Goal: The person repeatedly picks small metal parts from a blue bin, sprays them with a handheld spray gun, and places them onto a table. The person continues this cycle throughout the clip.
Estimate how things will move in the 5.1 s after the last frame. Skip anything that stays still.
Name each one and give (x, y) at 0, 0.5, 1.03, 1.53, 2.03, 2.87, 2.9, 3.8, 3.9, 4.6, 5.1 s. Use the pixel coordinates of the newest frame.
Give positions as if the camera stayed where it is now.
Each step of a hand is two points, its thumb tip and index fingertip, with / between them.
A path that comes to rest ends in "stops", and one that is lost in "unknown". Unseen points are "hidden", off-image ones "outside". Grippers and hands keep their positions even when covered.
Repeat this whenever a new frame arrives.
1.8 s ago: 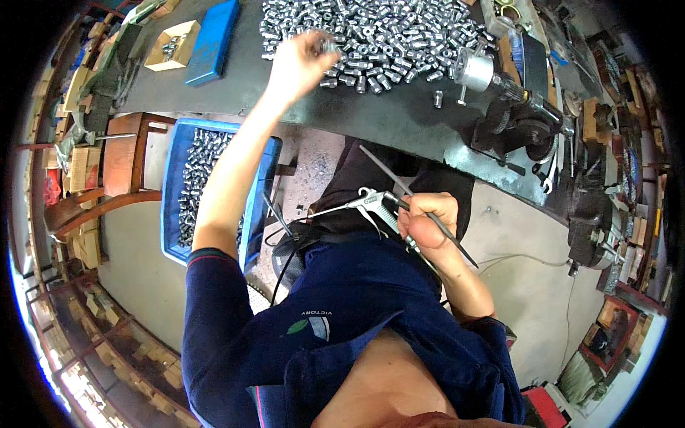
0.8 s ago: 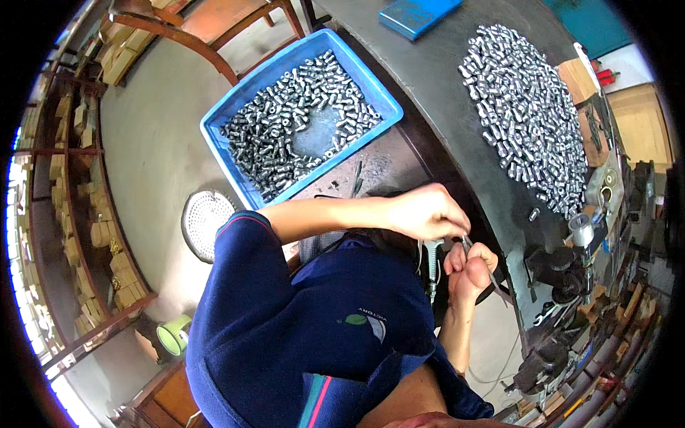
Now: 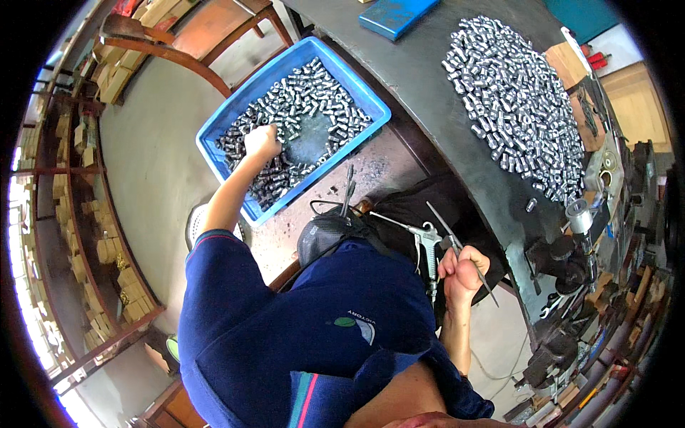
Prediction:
thin round metal file: (463, 253) (464, 258) (460, 258) (454, 258) (462, 257) (453, 251) (457, 256) (460, 275) stops
short metal plug gauge: hidden hidden (445, 241) (445, 243) (450, 244) (440, 245) (444, 251) (447, 263) (447, 262) (452, 264) (450, 266)
small steel fitting: hidden (397, 143) (426, 210) (436, 228) (435, 203) (421, 183) (418, 175) (456, 156) (468, 153) (481, 154) hidden
left hand: (274, 141)/(273, 138) (394, 133)/(403, 132) (432, 197)/(431, 211) (444, 228)/(442, 225) (439, 217)/(442, 209) (422, 193)/(431, 181) (419, 182)/(426, 171) (460, 167)/(463, 153) (468, 161)/(471, 149) (479, 163)/(484, 153) (534, 105)/(534, 101)
right hand: (467, 253)/(462, 272) (461, 264)/(460, 279) (447, 256)/(454, 272) (438, 257)/(447, 266) (451, 260)/(451, 274) (441, 257)/(449, 269) (444, 264)/(454, 277) (446, 274)/(460, 288) (445, 275)/(458, 288) (453, 282)/(450, 290) (446, 280)/(451, 290)

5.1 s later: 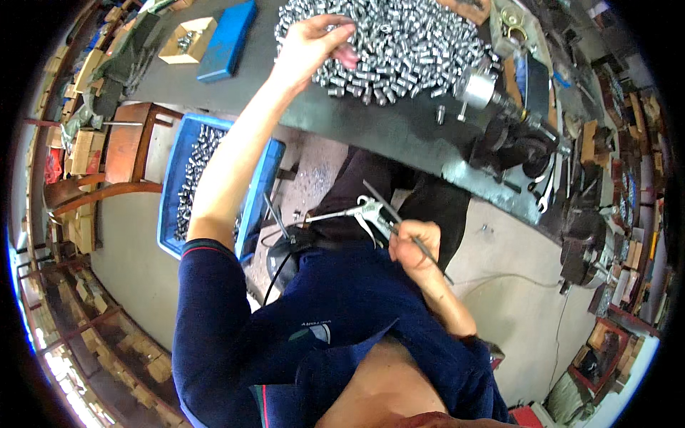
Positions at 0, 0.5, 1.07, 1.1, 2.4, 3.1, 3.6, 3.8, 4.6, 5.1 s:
thin round metal file: (409, 231) (404, 224) (383, 215) (384, 215) (389, 232) (385, 229) (380, 232) (383, 230) (386, 244) (388, 242)
short metal plug gauge: (390, 228) (379, 223) (366, 216) (368, 217) (366, 230) (362, 223) (359, 225) (364, 223) (366, 251) (365, 245)
small steel fitting: hidden hidden hidden hidden (323, 216) (341, 214) (348, 217) (348, 211) (321, 189) (322, 192)
left hand: (351, 30)/(357, 25) (381, 200)/(386, 208) (320, 220)/(328, 207) (311, 218)/(318, 203) (311, 209)/(326, 208) (336, 196)/(342, 212) (351, 212)/(350, 214) (354, 213)/(356, 205) (323, 196)/(325, 182) (322, 198)/(324, 182)
right hand: (392, 243)/(406, 249) (382, 225)/(401, 234) (377, 221)/(393, 233) (380, 220)/(396, 232) (375, 239)/(394, 248) (361, 239)/(391, 240) (361, 244)/(382, 243) (364, 245)/(387, 242) (371, 269)/(405, 266) (377, 254)/(401, 259)

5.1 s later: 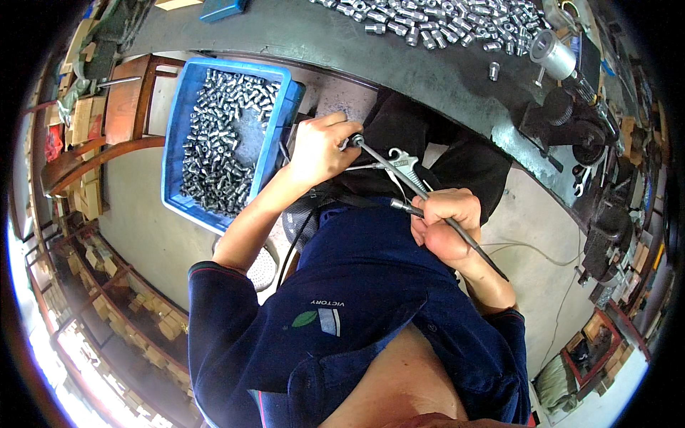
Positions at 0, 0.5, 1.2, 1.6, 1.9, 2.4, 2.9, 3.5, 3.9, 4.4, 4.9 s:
thin round metal file: (436, 209) (420, 177) (416, 176) (414, 167) (453, 182) (449, 194) (429, 190) stops
short metal plug gauge: (409, 209) (385, 170) (380, 162) (379, 153) (431, 178) (430, 194) (413, 189) (416, 192) (415, 193) (405, 180) (409, 181)
small steel fitting: (354, 140) (357, 138) (370, 139) (378, 137) (363, 89) outside hidden hidden hidden hidden hidden
small steel fitting: hidden hidden hidden hidden hidden hidden hidden hidden (251, 130) (373, 163) (395, 169)
left hand: (354, 148)/(358, 130) (358, 147)/(362, 129) (364, 147)/(370, 127) (375, 145)/(384, 129) (362, 95)/(364, 78) outside (234, 170)/(237, 155) (245, 178)/(252, 165) (256, 137)/(248, 125) (370, 177)/(381, 160) (398, 173)/(401, 171)
right hand: (422, 222)/(447, 230) (397, 183)/(410, 193) (387, 182)/(407, 185) (384, 165)/(402, 174) (438, 193)/(453, 207) (430, 202)/(451, 221) (425, 206)/(445, 212) (429, 206)/(442, 215) (422, 203)/(441, 216) (411, 195)/(438, 202) (411, 208)/(433, 203)

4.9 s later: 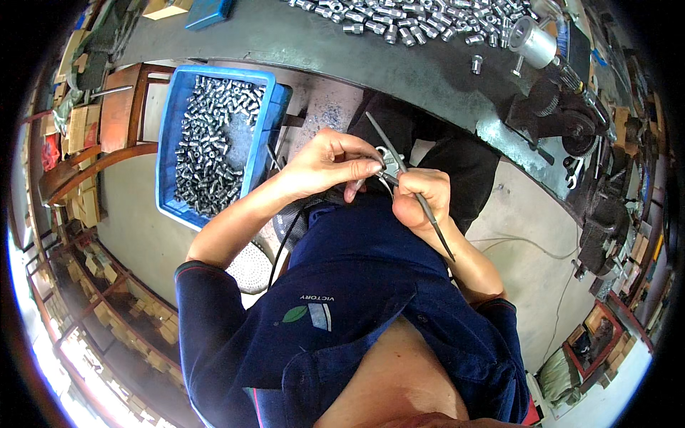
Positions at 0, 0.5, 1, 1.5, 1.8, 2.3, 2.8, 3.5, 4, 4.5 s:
thin round metal file: (413, 186) (423, 206) (397, 176) (428, 197) (427, 194) (413, 188) (415, 188) (420, 192) (419, 197) (407, 198)
short metal plug gauge: (391, 180) (402, 210) (363, 162) (405, 194) (411, 194) (396, 189) (399, 189) (402, 191) (393, 189) (384, 184)
small steel fitting: (376, 168) (336, 126) (366, 143) outside hidden hidden hidden hidden hidden hidden
small steel fitting: hidden hidden hidden hidden hidden hidden hidden (220, 147) (357, 170) (369, 175)
left hand: (379, 172)/(383, 169) (342, 133)/(343, 116) (362, 154)/(368, 135) outside (254, 55)/(251, 39) (245, 181)/(249, 169) (254, 174)/(254, 169) (228, 153)/(230, 150) (350, 146)/(368, 174) (371, 168)/(374, 170)
right hand: (391, 206)/(417, 201) (408, 231)/(435, 230) (372, 181)/(393, 184) (406, 211)/(430, 218) (413, 203)/(430, 218) (398, 200)/(424, 212) (409, 200)/(422, 212) (408, 202)/(425, 214) (389, 213)/(428, 211) (383, 206)/(408, 208)

